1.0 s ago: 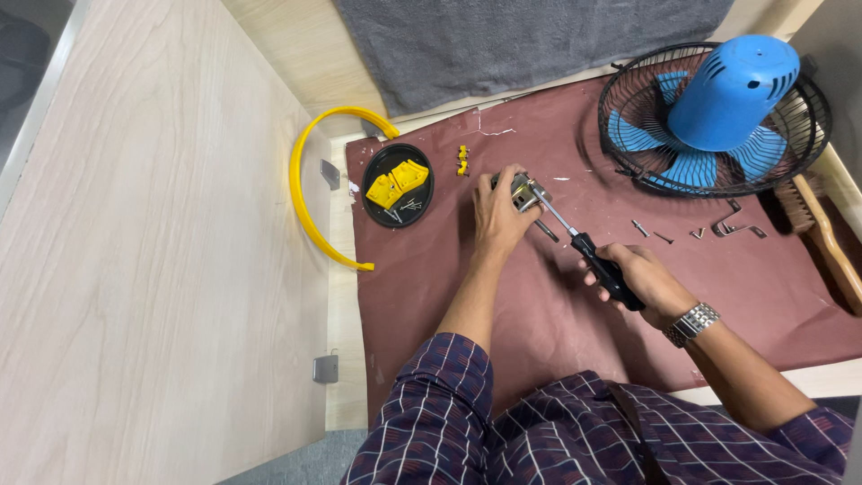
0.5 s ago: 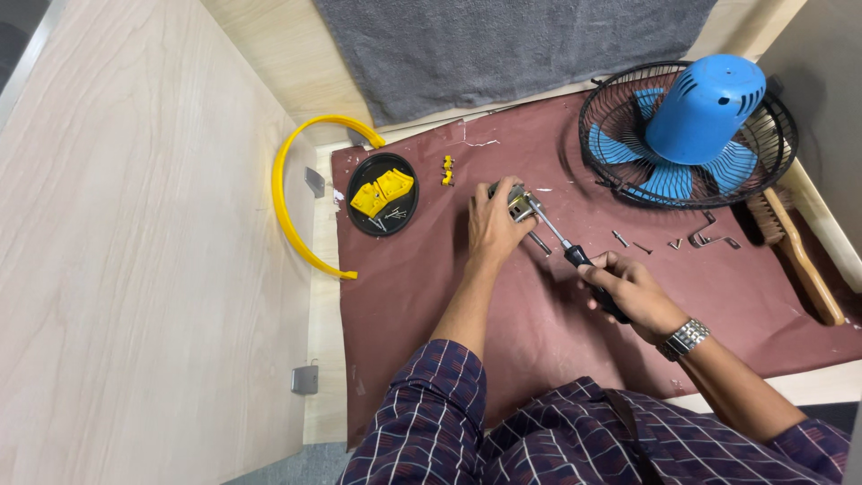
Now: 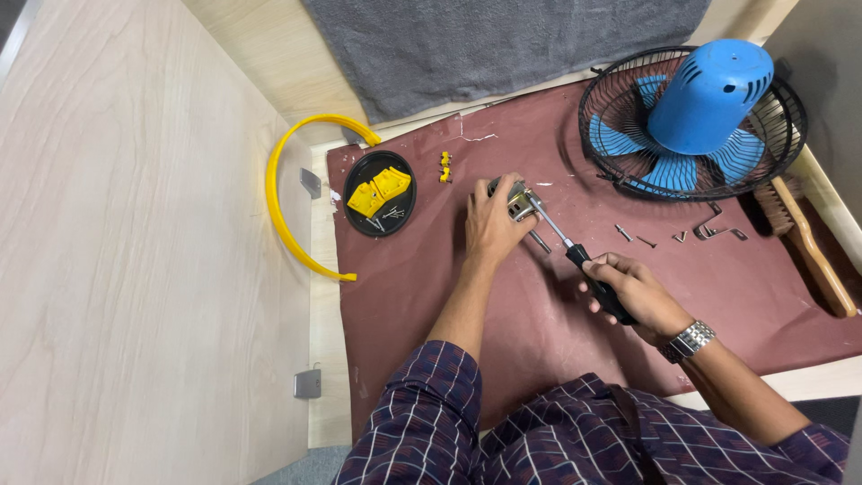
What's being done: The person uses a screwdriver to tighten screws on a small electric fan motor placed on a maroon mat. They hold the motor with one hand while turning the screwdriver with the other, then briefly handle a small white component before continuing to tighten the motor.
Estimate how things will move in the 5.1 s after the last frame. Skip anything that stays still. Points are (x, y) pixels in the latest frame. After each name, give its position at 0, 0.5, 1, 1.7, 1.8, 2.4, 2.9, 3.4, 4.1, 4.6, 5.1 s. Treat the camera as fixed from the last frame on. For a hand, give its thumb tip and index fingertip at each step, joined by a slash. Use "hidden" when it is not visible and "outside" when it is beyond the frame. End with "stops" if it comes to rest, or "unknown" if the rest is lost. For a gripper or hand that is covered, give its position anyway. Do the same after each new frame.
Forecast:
right hand: (590, 265)/(583, 279) (593, 264)/(587, 279) (590, 260)/(588, 277) (609, 255)/(588, 274) (604, 256)/(587, 275) (593, 261)/(583, 275) (591, 264)/(586, 275) (602, 258)/(583, 276) (591, 261)/(586, 271) (598, 260)/(584, 272) (602, 257)/(582, 277)

